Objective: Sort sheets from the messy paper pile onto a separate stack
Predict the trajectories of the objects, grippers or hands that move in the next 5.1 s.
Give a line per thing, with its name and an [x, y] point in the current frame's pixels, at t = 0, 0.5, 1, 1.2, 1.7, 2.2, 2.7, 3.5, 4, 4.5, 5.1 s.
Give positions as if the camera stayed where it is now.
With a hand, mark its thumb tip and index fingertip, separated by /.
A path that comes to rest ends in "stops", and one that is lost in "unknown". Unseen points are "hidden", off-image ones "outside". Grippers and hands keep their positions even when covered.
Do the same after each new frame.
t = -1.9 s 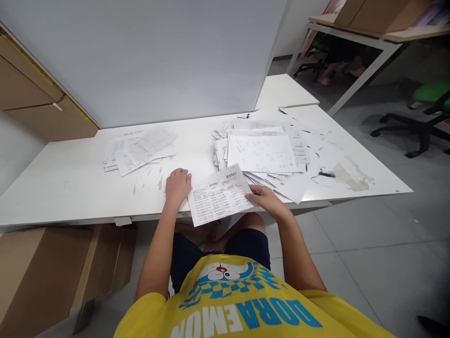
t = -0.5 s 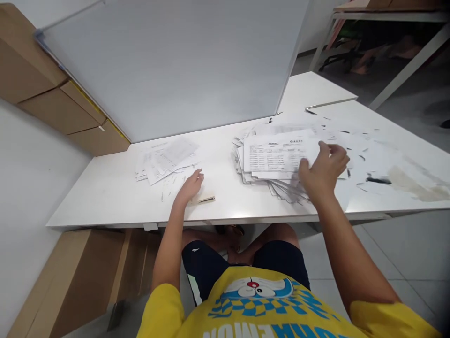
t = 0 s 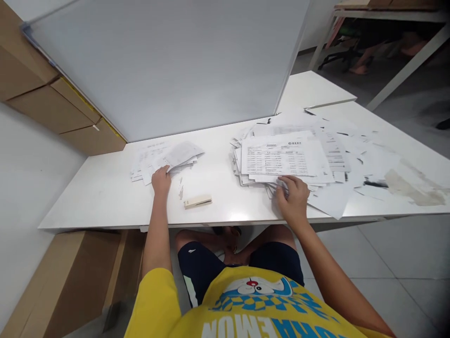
faintly printed text sheets: [179, 156] [227, 190] [243, 216] [252, 207] [262, 201] [253, 193] [252, 197] [250, 201] [244, 207] [236, 209] [234, 209]
cream stapler: [198, 201] [198, 201] [198, 201] [198, 201] [198, 201] [198, 201] [198, 201] [188, 202] [186, 202] stops
left hand: [168, 173]/[169, 167] [190, 201]/[197, 194] [221, 231]/[226, 220] [223, 227]/[213, 214] [221, 213]/[210, 187] [227, 207]/[214, 194] [226, 208]/[220, 202] [216, 193]/[211, 183] [213, 194]/[213, 185] [209, 193]/[206, 182] [212, 195]/[208, 183]
right hand: [279, 188]/[277, 180] [260, 192]/[240, 195] [260, 211]/[260, 205] [274, 202]/[274, 200] [282, 196]/[281, 194] [286, 194]/[284, 188] [285, 198]/[283, 189] [281, 204]/[272, 201] [271, 208]/[263, 204] [260, 209]/[253, 206] [259, 209]/[251, 206]

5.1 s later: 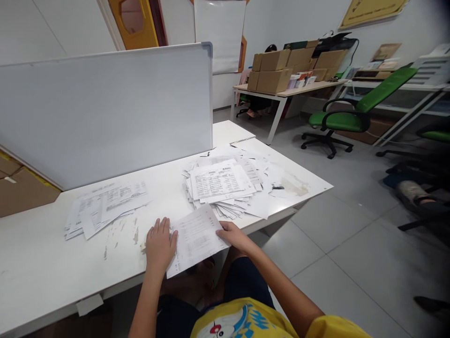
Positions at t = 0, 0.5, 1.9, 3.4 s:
faintly printed text sheets: [195, 239] [199, 236] [231, 189] [231, 189]
printed sheets with oval stamp: [118, 203] [118, 203] [141, 205] [140, 214]
cream stapler: [144, 248] [143, 251] [157, 244] [157, 244]
left hand: [174, 231]/[169, 220] [172, 230]/[168, 222] [119, 226]/[125, 215] [131, 220]/[107, 216]
right hand: [217, 233]/[210, 232] [221, 227]/[217, 227] [240, 243]/[233, 239] [160, 214]/[162, 202]

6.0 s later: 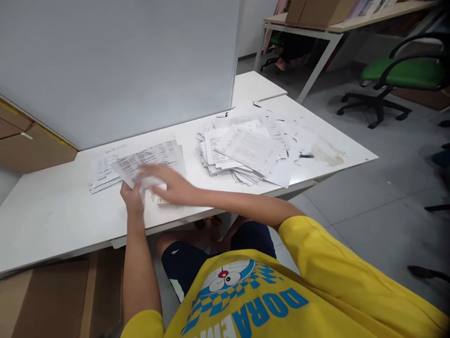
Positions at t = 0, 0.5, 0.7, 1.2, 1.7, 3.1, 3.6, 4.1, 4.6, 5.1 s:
printed sheets with oval stamp: [149, 163] [146, 164] [150, 166] [151, 166] [169, 162] [218, 204] [218, 208] [211, 207] [238, 148] [232, 144]
cream stapler: [166, 203] [166, 203] [166, 203] [166, 203] [166, 203] [180, 201] [179, 200] [172, 202] [176, 200] [170, 207]
left hand: [142, 179]/[135, 172] [137, 182]/[130, 174] [138, 182]/[129, 173] [142, 180]/[133, 173] [148, 177]/[140, 168] [179, 182]/[182, 176] [178, 178]/[181, 176] [180, 181]/[182, 175] [170, 180]/[173, 178] [132, 180]/[129, 171]
right hand: [151, 184]/[137, 176] [174, 163]/[170, 157] [177, 163]/[175, 156] [176, 166]/[174, 159] [199, 167]/[194, 171] [243, 214]/[238, 214] [243, 216]/[237, 215] [236, 216]/[231, 216] [261, 160]/[254, 159] [250, 175]/[251, 160]

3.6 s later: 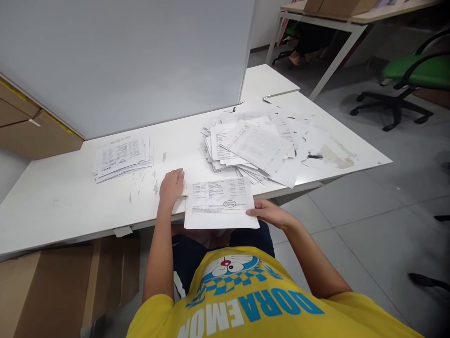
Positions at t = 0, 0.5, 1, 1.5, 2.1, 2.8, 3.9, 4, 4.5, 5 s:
printed sheets with oval stamp: [220, 204] [213, 203] [245, 145] [238, 139] stops
printed invoice sheets with dense table: [122, 154] [122, 154] [122, 154] [122, 154] [139, 162] [140, 162] [150, 167] [146, 167] [144, 167] [147, 162]
cream stapler: [181, 194] [174, 195] [178, 194] [171, 200] stops
left hand: [182, 172]/[184, 171] [183, 175]/[185, 169] [174, 173]/[176, 171] [136, 172]/[133, 162] [129, 186]/[130, 179] [131, 171]/[126, 170] [134, 180]/[132, 176] [131, 179]/[128, 175] [126, 179]/[124, 175] [130, 179]/[126, 176]
right hand: [245, 213]/[238, 212] [238, 213]/[232, 213] [267, 158]/[259, 156] [255, 173]/[257, 158] [201, 172]/[193, 168] [167, 166]/[165, 158] [165, 156]/[170, 140] [164, 156]/[166, 139] [164, 161]/[162, 157] [169, 156]/[169, 155]

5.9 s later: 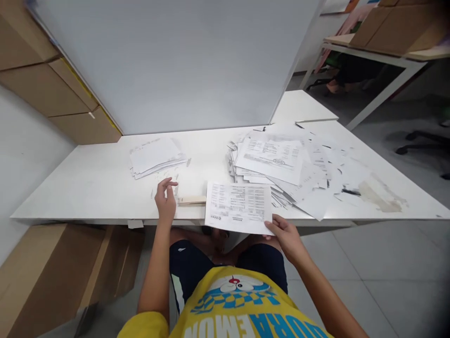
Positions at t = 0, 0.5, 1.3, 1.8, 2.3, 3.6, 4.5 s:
printed invoice sheets with dense table: [238, 207] [240, 206] [234, 202] [271, 152] stops
blank white sheets: [156, 155] [156, 155] [156, 155] [156, 155] [160, 154] [180, 160] [184, 163]
cream stapler: [192, 199] [202, 196] [195, 197] [190, 199] stops
left hand: [169, 184]/[171, 178] [196, 185]/[204, 179] [205, 184]/[208, 179] [184, 169]/[183, 165] [156, 161]/[154, 165] [166, 164]/[157, 153] [165, 163]/[167, 161]
right hand: [264, 220]/[261, 218] [267, 220]/[264, 216] [261, 209]/[258, 206] [309, 159]/[324, 151] [311, 208]/[309, 202] [193, 172]/[191, 168] [197, 169]/[197, 162]

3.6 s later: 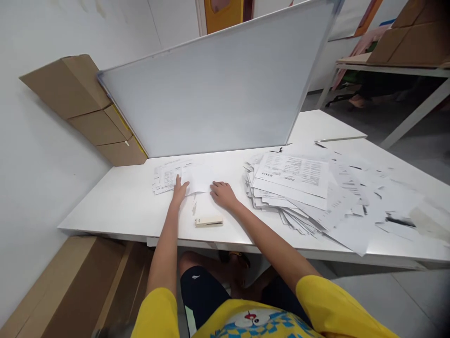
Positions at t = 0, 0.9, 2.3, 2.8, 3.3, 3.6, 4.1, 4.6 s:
blank white sheets: [199, 178] [205, 180] [207, 179] [203, 173] [206, 172] [211, 165] [211, 164] [210, 167]
left hand: [186, 183]/[179, 173] [186, 183]/[187, 180] [193, 181]/[184, 175] [192, 181]/[184, 174] [179, 181]/[171, 178] [180, 180]/[171, 182] stops
right hand: [211, 191]/[210, 188] [216, 189]/[216, 181] [230, 179]/[225, 175] [226, 181]/[222, 173] [228, 181]/[222, 178] [231, 179]/[226, 174] stops

